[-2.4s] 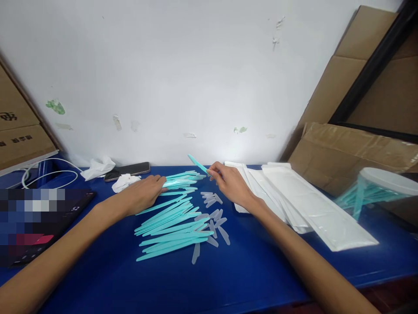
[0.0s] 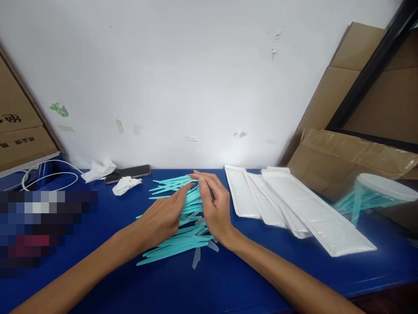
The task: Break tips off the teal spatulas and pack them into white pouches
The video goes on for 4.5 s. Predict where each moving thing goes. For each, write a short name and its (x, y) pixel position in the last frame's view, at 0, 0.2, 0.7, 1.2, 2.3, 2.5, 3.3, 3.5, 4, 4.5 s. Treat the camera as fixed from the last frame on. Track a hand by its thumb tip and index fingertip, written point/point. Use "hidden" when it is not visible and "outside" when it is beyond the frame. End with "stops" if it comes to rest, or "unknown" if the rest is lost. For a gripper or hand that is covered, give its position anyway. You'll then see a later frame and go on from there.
bunch of teal spatulas: (190, 197) (187, 197) (179, 191) (183, 196) (181, 191) (180, 193) (173, 180) (177, 183) (180, 189) (177, 184)
left hand: (175, 210)/(193, 187) (177, 208)/(188, 192) (170, 198)/(169, 200) (183, 204)/(184, 198) (187, 199)/(169, 213) (187, 199)/(169, 212) (179, 186)/(169, 203) (182, 188)/(169, 207) (185, 194)/(172, 208) (180, 187)/(171, 201)
right hand: (203, 181)/(189, 176) (200, 185)/(185, 179) (187, 202)/(181, 184) (199, 191)/(193, 195) (196, 191)/(195, 193) (199, 189)/(198, 192) (206, 196)/(206, 195) (201, 202)/(201, 203) (199, 193)/(199, 202) (203, 199)/(200, 194)

